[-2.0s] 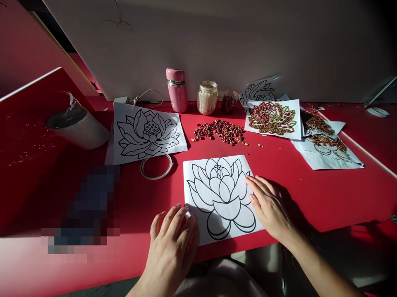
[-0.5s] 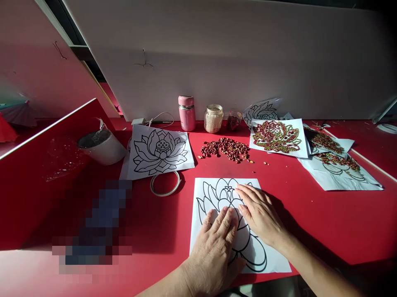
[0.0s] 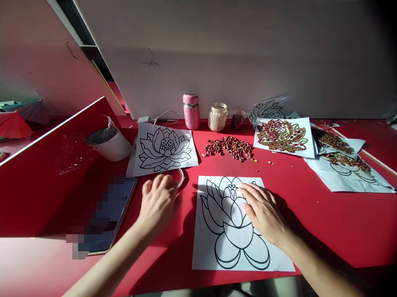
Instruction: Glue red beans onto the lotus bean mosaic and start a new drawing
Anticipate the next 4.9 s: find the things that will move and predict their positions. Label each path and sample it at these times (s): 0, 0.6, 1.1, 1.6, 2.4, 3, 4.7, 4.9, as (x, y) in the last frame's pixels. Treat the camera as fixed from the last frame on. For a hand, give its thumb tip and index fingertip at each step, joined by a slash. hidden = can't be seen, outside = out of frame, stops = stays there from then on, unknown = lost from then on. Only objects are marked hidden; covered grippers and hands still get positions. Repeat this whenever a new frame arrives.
white tape roll: (172, 177) (183, 194) (204, 176) (244, 173) (250, 166) (178, 158) stops
white charger with cable: (149, 119) (149, 119) (149, 119) (149, 119) (149, 119) (149, 119) (149, 97) (153, 111)
left hand: (181, 195)/(180, 188) (184, 211)/(187, 210) (210, 203)/(216, 199) (173, 174)/(176, 164) (173, 166)/(173, 159) (162, 155)/(159, 155) (134, 67)/(134, 71) (151, 98)/(146, 97)
right hand: (245, 203)/(238, 189) (245, 204)/(238, 191) (221, 175)/(209, 174) (255, 173)/(248, 175) (254, 171)/(249, 171) (176, 163)/(168, 162) (173, 166)/(166, 162) (173, 167)/(166, 163)

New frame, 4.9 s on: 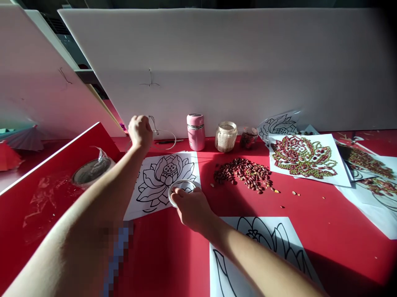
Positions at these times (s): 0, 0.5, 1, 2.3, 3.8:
white tape roll: (183, 192) (184, 192) (186, 192) (277, 230) (255, 221)
lotus outline sheet with pointed petals and seed pod: (166, 181) (165, 182) (165, 179) (171, 199) (171, 199)
white charger with cable: (155, 134) (156, 141) (158, 145) stops
left hand: (153, 121)/(148, 119) (168, 153)/(164, 142) (169, 193)/(166, 184) (255, 223)/(263, 231) (273, 259)/(274, 243)
right hand: (179, 204)/(171, 198) (181, 203)/(166, 197) (181, 199)/(171, 198) (296, 206)/(276, 216) (274, 231)/(264, 220)

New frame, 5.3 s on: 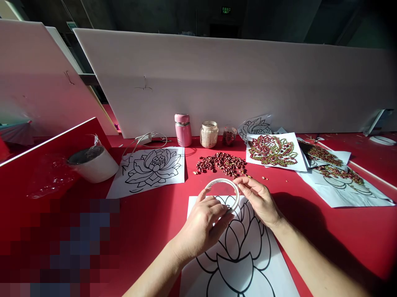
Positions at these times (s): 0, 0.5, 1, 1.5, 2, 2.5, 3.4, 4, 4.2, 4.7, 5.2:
white tape roll: (221, 196) (222, 195) (217, 194) (202, 196) (197, 193) (197, 192) (205, 195) (217, 230) (230, 259) (204, 224) (184, 211)
left hand: (231, 215)/(229, 223) (231, 216)/(229, 224) (227, 210)/(223, 220) (214, 199)/(215, 186) (210, 197)/(213, 187) (209, 199)/(214, 187) (214, 202)/(216, 183) (218, 220)/(222, 207) (226, 242)/(236, 227) (223, 243)/(229, 210) (198, 226)/(209, 211)
right hand: (240, 186)/(235, 184) (241, 186)/(240, 189) (242, 186)/(242, 189) (241, 192)/(243, 195) (245, 189)/(243, 188) (242, 188)/(242, 175) (258, 195)/(257, 196) (272, 193)/(271, 194) (271, 185)/(268, 188) (272, 181)/(273, 187) (259, 212)/(257, 217)

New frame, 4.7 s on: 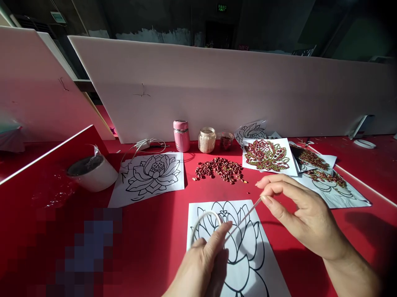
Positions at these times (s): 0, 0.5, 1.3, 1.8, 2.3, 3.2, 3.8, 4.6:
white tape roll: (207, 233) (188, 220) (189, 212) (186, 198) (187, 199) (199, 205) (178, 196) (162, 213)
left hand: (225, 251)/(229, 220) (201, 233)/(211, 220) (202, 221)/(201, 222) (202, 212)/(199, 212) (201, 206)/(205, 199) (213, 216)/(217, 210) (193, 205)/(200, 193) (184, 226)/(183, 210)
right hand: (267, 196)/(267, 202) (255, 219)/(253, 223) (247, 204)/(247, 208) (238, 201)/(241, 207) (240, 198)/(240, 195) (223, 212)/(220, 213) (203, 194)/(203, 201) (226, 198)/(220, 196)

